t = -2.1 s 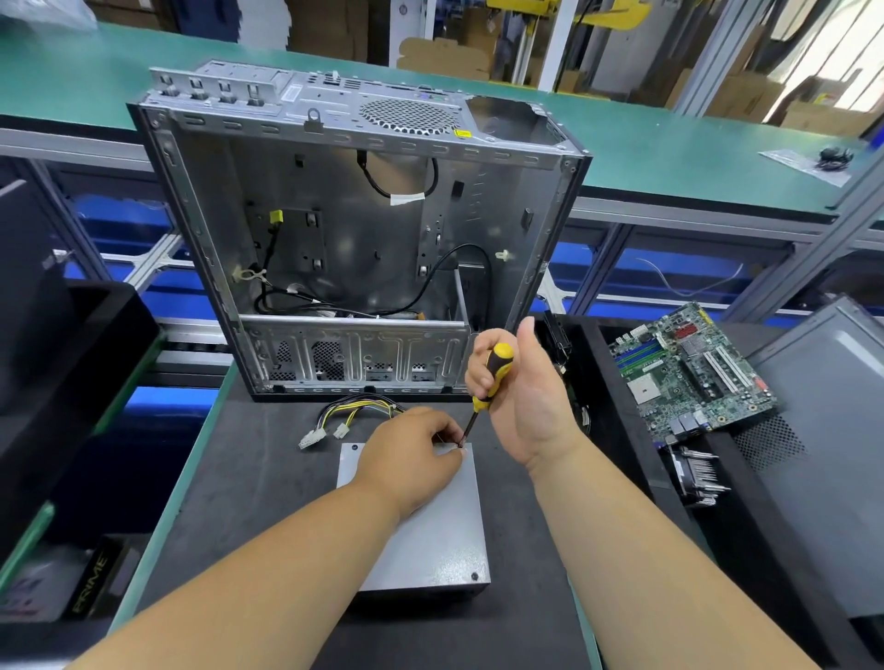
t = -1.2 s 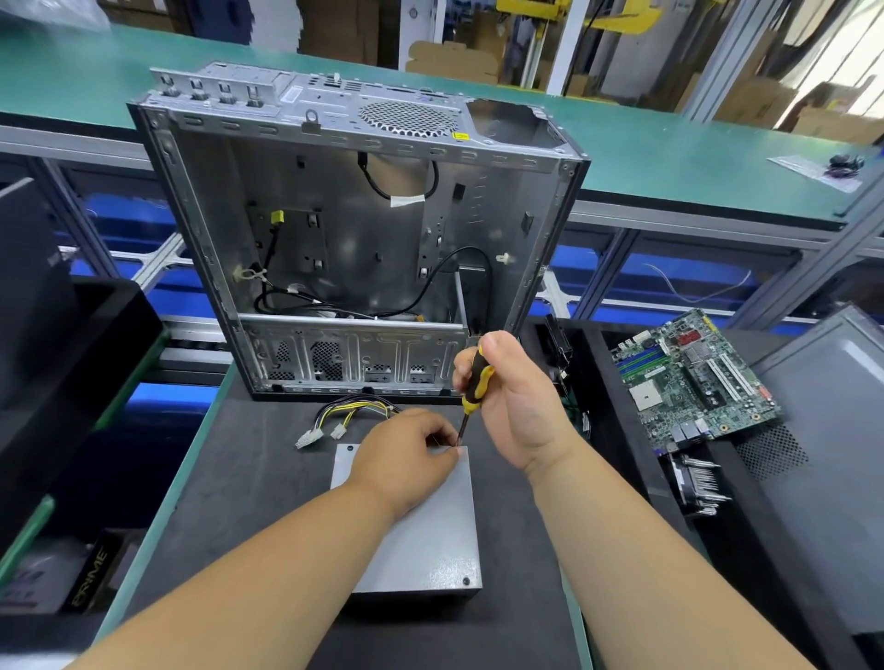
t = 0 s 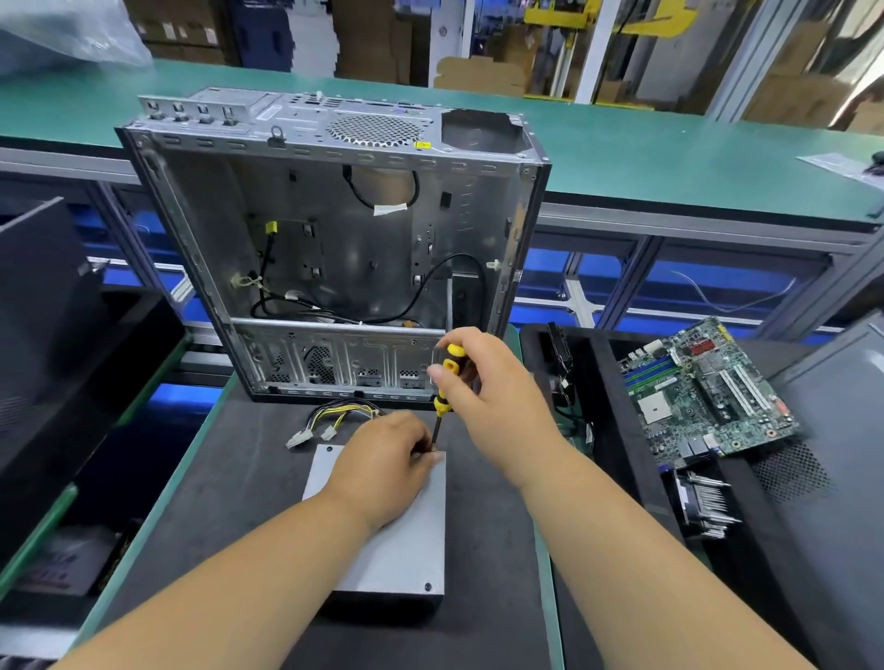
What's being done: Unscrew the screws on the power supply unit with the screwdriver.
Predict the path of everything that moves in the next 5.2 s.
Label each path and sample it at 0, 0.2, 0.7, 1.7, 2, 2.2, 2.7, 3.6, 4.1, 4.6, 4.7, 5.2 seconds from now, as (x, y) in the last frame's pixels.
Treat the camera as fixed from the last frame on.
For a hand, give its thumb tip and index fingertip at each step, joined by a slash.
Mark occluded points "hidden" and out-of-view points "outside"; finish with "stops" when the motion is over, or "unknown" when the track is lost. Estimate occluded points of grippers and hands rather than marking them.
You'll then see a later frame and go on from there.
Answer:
yellow and black screwdriver: (446, 388) (473, 374) (583, 403) (577, 389) (492, 397) (417, 402) (342, 409) (348, 410) (354, 406) stops
small black screw: (432, 449) hidden hidden (493, 481) (493, 481) hidden hidden hidden hidden hidden hidden hidden
left hand: (442, 450)/(424, 453) (427, 434)/(421, 436) (465, 447)/(473, 443) (414, 426)/(423, 430) (354, 432)/(343, 423) (329, 465)/(322, 441) (328, 466)/(324, 451) stops
right hand: (437, 366)/(437, 356) (475, 357)/(480, 341) (600, 384)/(613, 386) (593, 373)/(607, 370) (506, 379)/(522, 376) (433, 384)/(443, 381) (349, 392)/(355, 387) (359, 395)/(355, 384) (363, 390)/(365, 353) stops

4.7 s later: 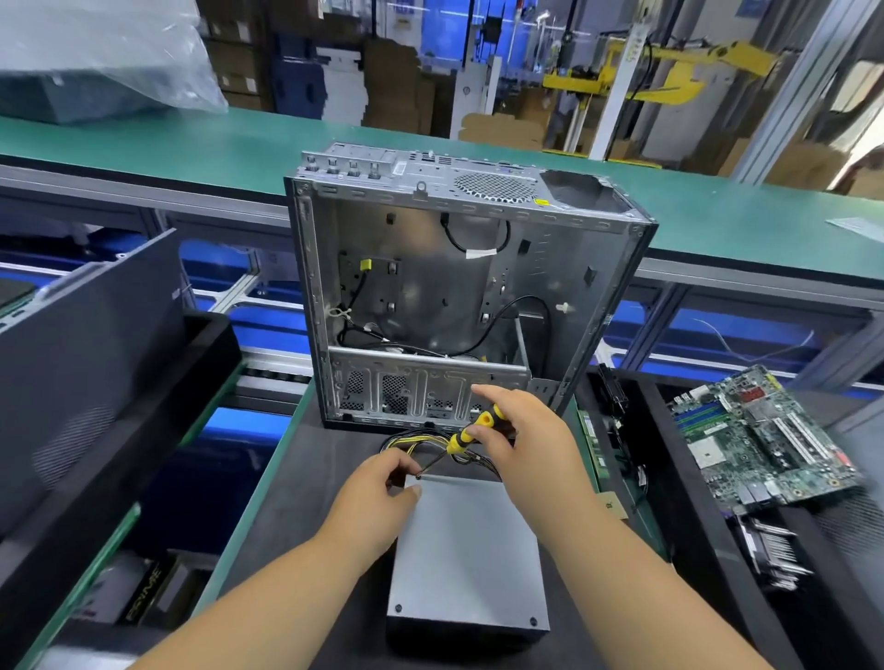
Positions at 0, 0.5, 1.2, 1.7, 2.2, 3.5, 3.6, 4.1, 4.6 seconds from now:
yellow and black screwdriver: (467, 434) (467, 435) (433, 414) (431, 414) (427, 410) (430, 413) (430, 414) (433, 409) (424, 420)
left hand: (416, 486)/(421, 474) (419, 487)/(421, 478) (423, 475)/(420, 474) (432, 496)/(416, 480) (426, 481)/(417, 473) (433, 471)/(418, 476) stops
right hand: (474, 423)/(471, 382) (472, 423)/(469, 380) (425, 398)/(413, 392) (444, 367)/(435, 391) (433, 357)/(414, 391) (433, 368)/(408, 384) (434, 366)/(405, 385) (439, 360)/(436, 380) (422, 379)/(421, 390)

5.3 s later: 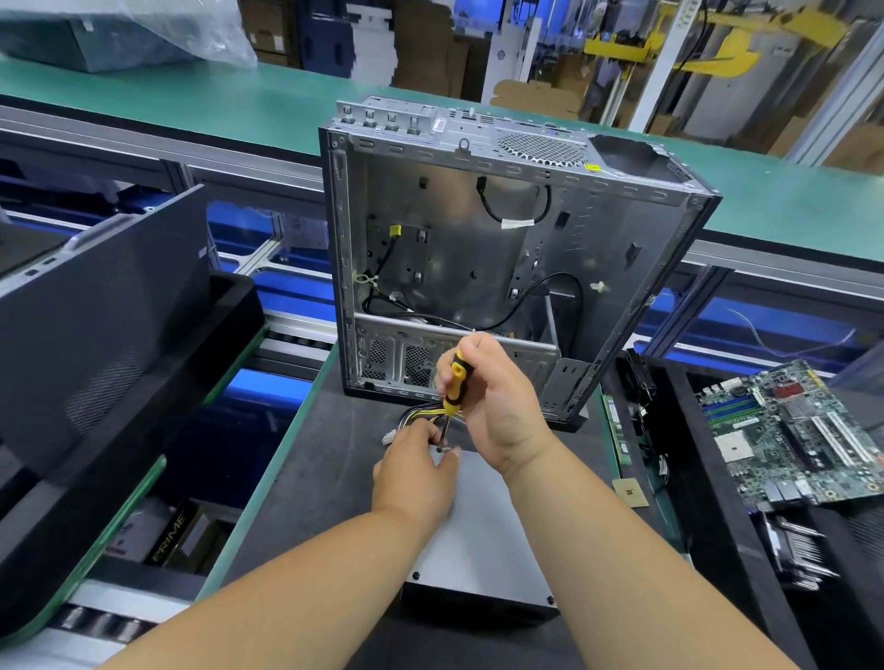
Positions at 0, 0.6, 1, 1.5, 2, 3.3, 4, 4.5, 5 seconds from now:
right hand: (459, 347)/(457, 366) (452, 341)/(451, 363) (467, 324)/(436, 364) (463, 335)/(428, 358) (485, 334)/(473, 351) (471, 331)/(452, 355) (456, 332)/(423, 370) (443, 341)/(439, 361) (458, 342)/(455, 363)

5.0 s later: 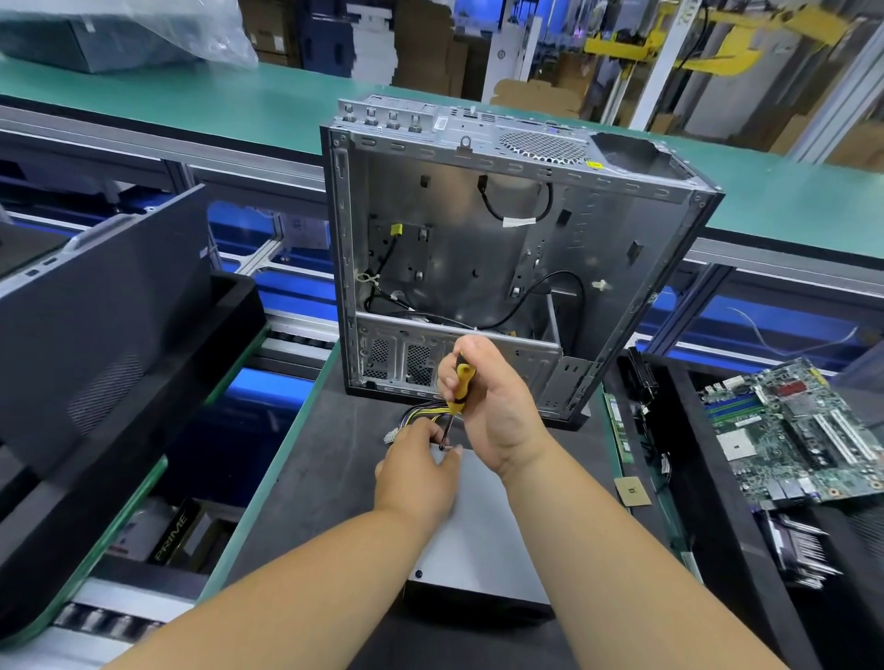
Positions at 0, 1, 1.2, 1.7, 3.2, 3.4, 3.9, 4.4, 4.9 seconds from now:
yellow and black screwdriver: (459, 392) (453, 388) (461, 389) (457, 383) (471, 382) (468, 384) (461, 381) (461, 379) (596, 394)
left hand: (456, 443)/(444, 444) (455, 441)/(443, 449) (455, 443)/(444, 447) (458, 445)/(443, 444) (446, 448)/(443, 446) (445, 443)/(442, 443) (443, 449)/(443, 447) (445, 440)/(440, 439) (475, 433)/(473, 437)
right hand: (460, 340)/(458, 361) (455, 335)/(443, 359) (478, 324)/(431, 370) (463, 338)/(441, 360) (503, 329)/(450, 352) (488, 335)/(471, 358) (486, 334)/(438, 356) (488, 334)/(457, 357) (621, 364)/(617, 387)

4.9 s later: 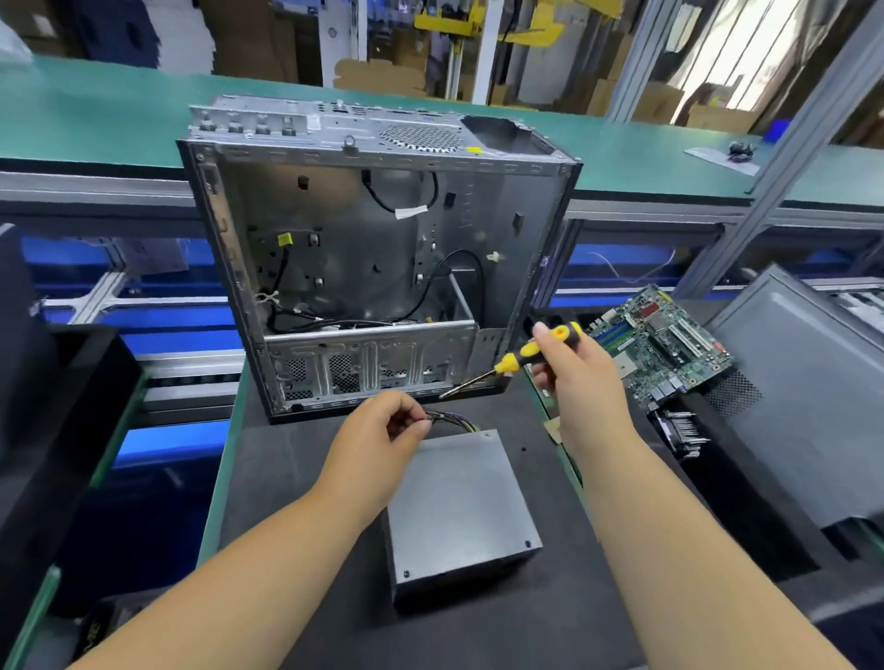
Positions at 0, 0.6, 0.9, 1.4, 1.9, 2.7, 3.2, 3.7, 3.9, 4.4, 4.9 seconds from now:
yellow and black screwdriver: (522, 356) (641, 377) (650, 376) (636, 378) (639, 377) (590, 478) (599, 494) (599, 503) (598, 506) (590, 510) (575, 512)
left hand: (423, 422)/(424, 427) (557, 437)/(563, 439) (551, 433)/(554, 432) (529, 441)/(525, 438) (546, 427)/(555, 431) (533, 565)/(534, 538) (541, 552)/(533, 538) (538, 548)/(530, 539) (539, 548)/(528, 539) (540, 546)/(532, 542) (539, 546)/(531, 546)
right hand: (536, 325)/(537, 346) (651, 362)/(657, 374) (661, 363)/(662, 371) (644, 361)/(642, 372) (646, 358)/(654, 370) (589, 451)/(613, 471) (598, 464)/(624, 483) (596, 474)/(632, 498) (591, 477)/(627, 499) (579, 490)/(607, 499) (561, 492)/(581, 480)

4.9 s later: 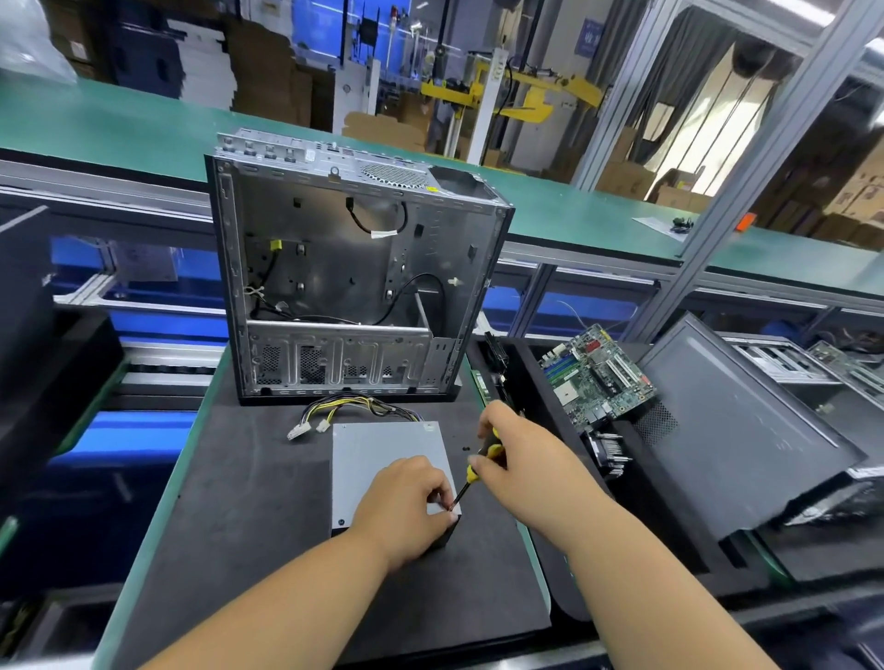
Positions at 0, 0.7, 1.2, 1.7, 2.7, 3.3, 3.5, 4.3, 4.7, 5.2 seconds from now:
yellow and black screwdriver: (478, 466) (482, 465) (480, 455) (477, 450) stops
right hand: (470, 451)/(485, 441) (482, 450)/(468, 448) (463, 443)/(474, 424) (468, 441)/(474, 431) (450, 427)/(453, 423) (484, 404)/(480, 417) (485, 405)/(474, 420) (468, 398)/(455, 420) (475, 400)/(472, 417) (477, 389)/(465, 420)

